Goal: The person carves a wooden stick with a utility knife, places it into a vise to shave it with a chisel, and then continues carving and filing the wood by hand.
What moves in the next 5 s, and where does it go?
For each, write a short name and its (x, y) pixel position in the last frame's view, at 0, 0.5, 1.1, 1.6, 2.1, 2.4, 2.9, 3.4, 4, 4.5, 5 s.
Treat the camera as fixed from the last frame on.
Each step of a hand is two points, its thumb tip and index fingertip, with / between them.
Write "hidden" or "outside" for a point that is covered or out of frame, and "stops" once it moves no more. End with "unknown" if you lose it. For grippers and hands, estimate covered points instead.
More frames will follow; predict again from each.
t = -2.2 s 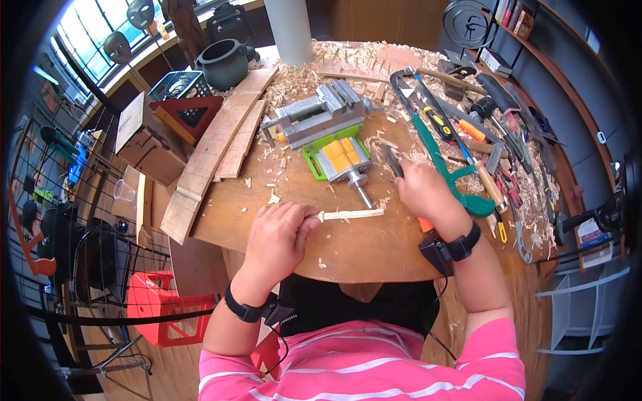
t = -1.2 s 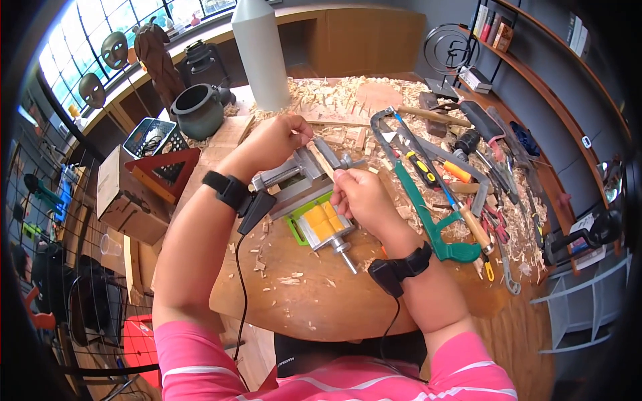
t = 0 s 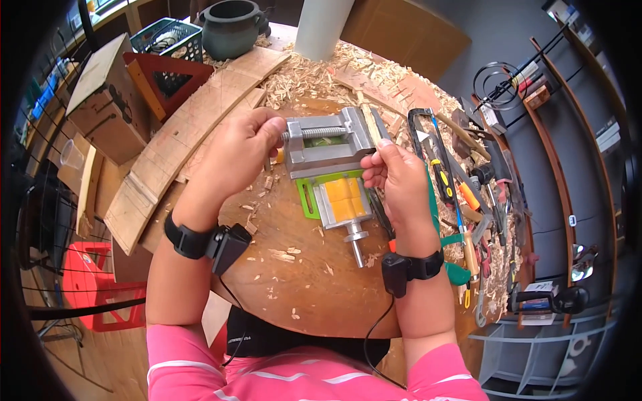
left hand: (282, 122)/(281, 131) (266, 134)/(274, 137) (273, 147)/(269, 130) (265, 133)/(278, 131) (262, 129)/(268, 135) (260, 114)/(268, 138) (258, 115)/(269, 160) (257, 110)/(255, 134) (261, 127)/(255, 176) (267, 129)/(259, 107) (260, 124)/(256, 96)

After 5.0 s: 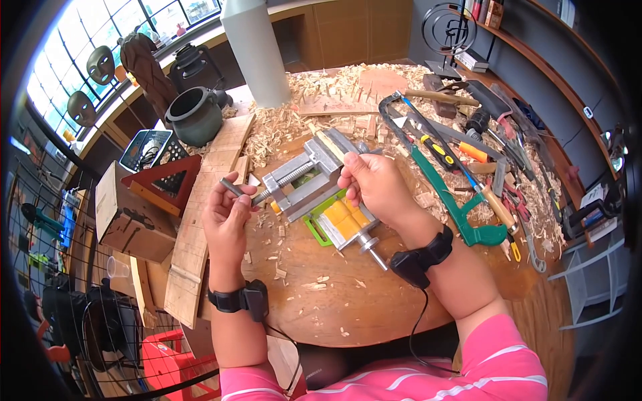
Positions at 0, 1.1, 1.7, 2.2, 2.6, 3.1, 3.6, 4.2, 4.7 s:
thin pale wooden stick: (329, 143) (330, 145) (330, 144) (329, 144) (329, 145) (334, 157) stops
orange-handled chisel: (403, 223) (403, 223) (403, 223) (403, 223) (403, 223) (403, 223) (403, 223) (406, 225) (428, 223)
metal vise with green base: (315, 190) (312, 193) (312, 191) (311, 191) (311, 193) (335, 187) (338, 191) (326, 199) (326, 202)
left hand: (243, 193)/(233, 171) (275, 205)/(273, 205) (284, 215)/(271, 208) (271, 211)/(257, 204) (268, 211)/(254, 208) (322, 203)/(274, 156) (348, 179)/(302, 157) (344, 181)/(304, 159) (343, 181)/(304, 170)
right hand: (345, 153)/(342, 178) (346, 151)/(343, 177) (349, 151)/(343, 176) (348, 152)/(343, 175) (347, 153)/(342, 177) (440, 213)/(445, 210) (452, 262)/(460, 242) (418, 253)/(427, 239) (428, 259)/(436, 225)

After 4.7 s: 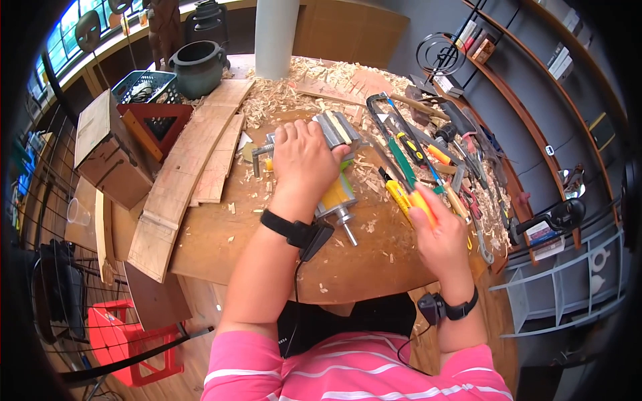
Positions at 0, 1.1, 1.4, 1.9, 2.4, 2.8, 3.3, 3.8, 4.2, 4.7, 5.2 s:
orange-handled chisel: (409, 189) (365, 149) (366, 153) (367, 153) (360, 146) (398, 181) (395, 172) (368, 158) (370, 153) (367, 154) (364, 154)
left hand: (343, 147)/(310, 131) (346, 145)/(314, 132) (348, 146)/(313, 133) (344, 144)/(312, 134) (345, 149)/(315, 140) (329, 130)/(306, 121) (329, 95)/(327, 105) (324, 99)/(317, 106) stops
right hand: (413, 211)/(420, 187) (375, 175)/(370, 149) (381, 184)/(373, 156) (377, 180)/(371, 153) (374, 175)/(368, 150) (408, 204)/(409, 177) (404, 194)/(402, 168) (377, 183)/(373, 158) (380, 179)/(375, 155) (378, 183)/(374, 159) (378, 186)/(374, 160)

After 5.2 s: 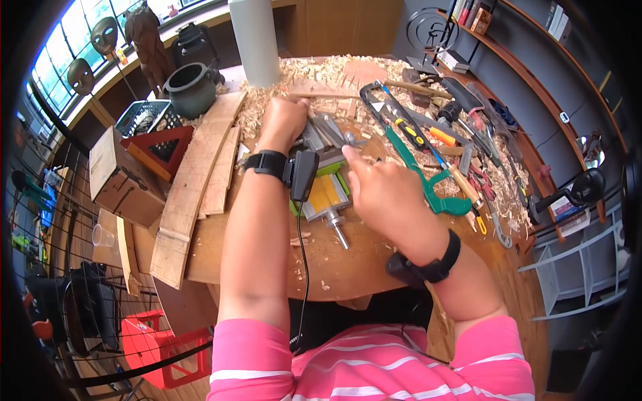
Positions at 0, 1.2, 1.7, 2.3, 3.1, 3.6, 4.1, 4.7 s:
thin pale wooden stick: (319, 134) (297, 268) stops
orange-handled chisel: (345, 150) (354, 273) (347, 265) (338, 258) (336, 256) (331, 253) (310, 257) (334, 256)
left hand: (310, 103)/(304, 112) (275, 262)/(262, 255) (272, 269)/(272, 260) stops
right hand: (360, 182)/(355, 155) (371, 283)/(360, 269) (360, 274)/(352, 260) (353, 267)/(339, 254) (356, 263)/(336, 249) (352, 260)/(335, 247) (324, 267)/(319, 252) (346, 265)/(344, 255)

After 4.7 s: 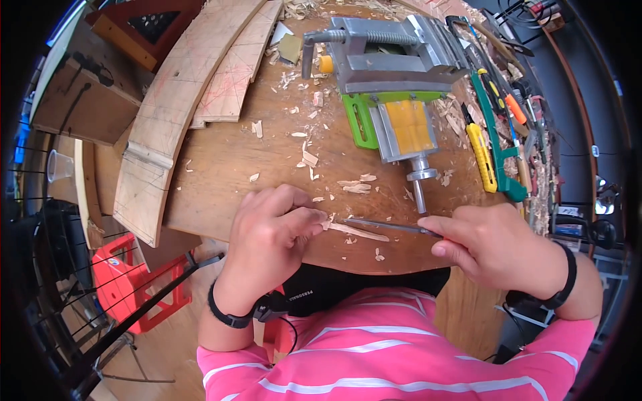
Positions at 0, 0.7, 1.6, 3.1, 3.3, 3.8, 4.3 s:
thin pale wooden stick: (354, 232) (352, 238) (351, 229) (361, 245) (336, 233) (344, 236) (347, 236)
orange-handled chisel: (420, 230) (415, 235) (411, 232) (411, 244) (407, 246) (423, 250) (409, 252)
right hand: (440, 249)/(432, 229) (437, 251)/(429, 229) (440, 256)/(427, 231) (424, 261)/(420, 240) (420, 263)/(415, 243) (431, 262)/(426, 243) (430, 267)/(410, 247)

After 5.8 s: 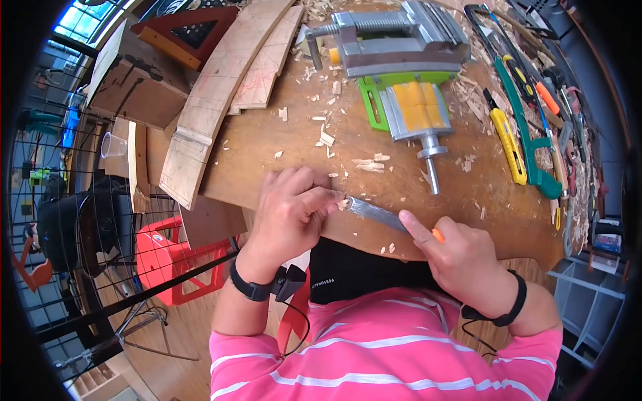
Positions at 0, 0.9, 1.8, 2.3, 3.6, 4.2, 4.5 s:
thin pale wooden stick: (345, 206) (364, 210) (347, 200) (366, 196) (471, 113) (497, 121) (500, 127)
orange-handled chisel: (406, 225) (437, 241) (349, 165) (384, 180) (491, 119) (490, 115) (497, 116)
left hand: (330, 204)/(334, 196) (335, 206)/(335, 198) (339, 203)/(337, 194) (334, 196)/(335, 189) (452, 157)/(449, 152) (477, 147)/(487, 145) (482, 151)/(487, 148)
right hand: (435, 246)/(406, 215) (437, 257)/(434, 228) (352, 192)/(356, 175) (402, 204)/(408, 192) (498, 140)/(499, 127) (493, 128)/(497, 110) (496, 124)/(503, 105)

